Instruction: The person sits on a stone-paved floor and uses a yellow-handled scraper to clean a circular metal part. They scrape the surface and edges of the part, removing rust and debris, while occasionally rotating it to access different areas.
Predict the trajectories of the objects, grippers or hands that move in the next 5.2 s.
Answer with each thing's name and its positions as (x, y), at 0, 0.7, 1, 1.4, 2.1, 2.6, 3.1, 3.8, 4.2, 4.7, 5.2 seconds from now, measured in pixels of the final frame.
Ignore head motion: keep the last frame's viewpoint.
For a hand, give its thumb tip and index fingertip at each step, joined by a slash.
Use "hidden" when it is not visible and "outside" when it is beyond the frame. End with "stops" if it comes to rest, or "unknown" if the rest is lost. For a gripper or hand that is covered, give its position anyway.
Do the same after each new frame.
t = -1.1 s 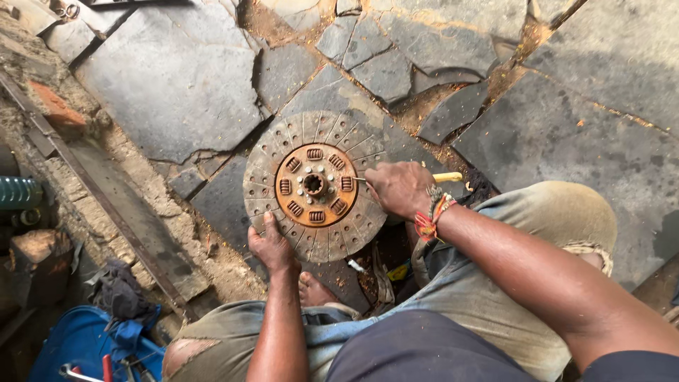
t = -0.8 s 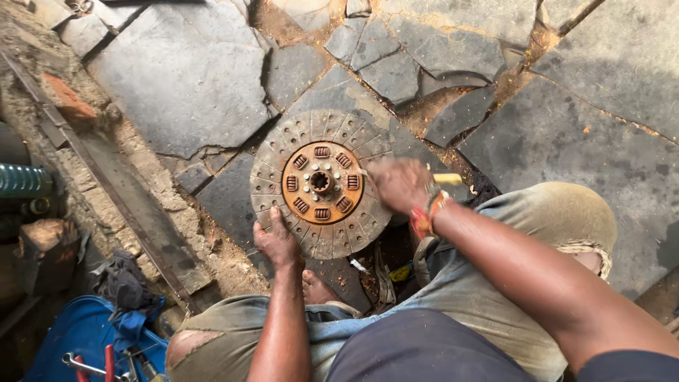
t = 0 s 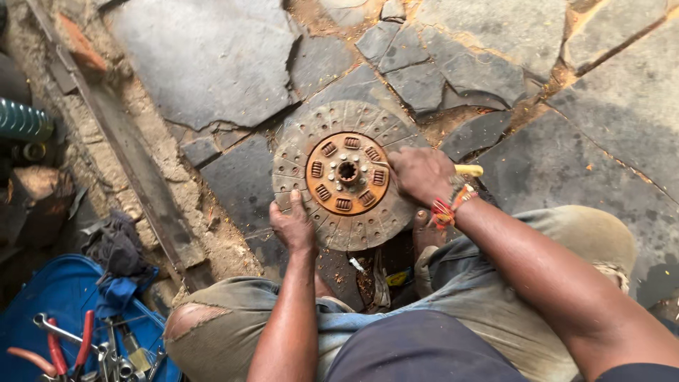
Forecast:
yellow-handled scraper knife: (456, 170) (412, 225) (427, 166) (432, 112) (415, 105) (397, 131) (419, 140) (420, 144) (415, 121) (398, 104) (412, 186)
left hand: (296, 190)/(291, 196) (351, 199)/(352, 188) (394, 206)/(389, 210) (316, 175)/(316, 178) (297, 184)/(271, 180) (298, 184)/(273, 181) (295, 183)/(275, 181) (300, 187)/(282, 186) (300, 189)/(283, 187) (298, 187)/(283, 184) (298, 186)/(280, 181)
right hand: (391, 164)/(399, 169) (388, 201)/(377, 186) (409, 196)/(398, 188) (401, 141)/(400, 138) (392, 138)/(391, 139) (382, 152)/(382, 151) (392, 153)/(392, 152) (393, 155)/(391, 156) (396, 140)/(393, 142) (380, 133)/(379, 135) (382, 169)/(379, 161)

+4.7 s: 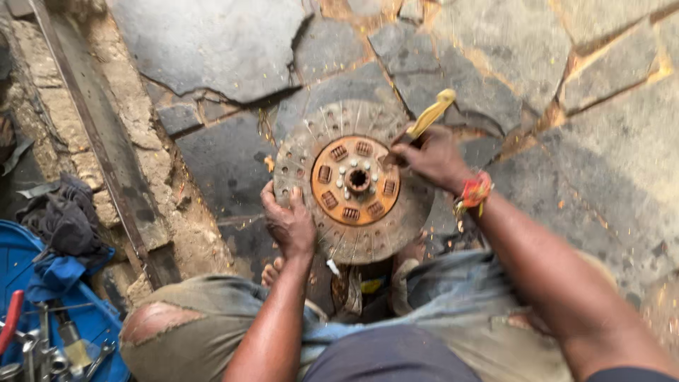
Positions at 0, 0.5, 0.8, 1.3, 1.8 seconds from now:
yellow-handled scraper knife: (422, 123) (424, 215) (407, 222) (398, 203) (425, 128)
right hand: (396, 150)/(394, 150) (394, 189)/(393, 181) (396, 206)/(384, 194) (391, 190)/(383, 176) (395, 148)/(396, 147)

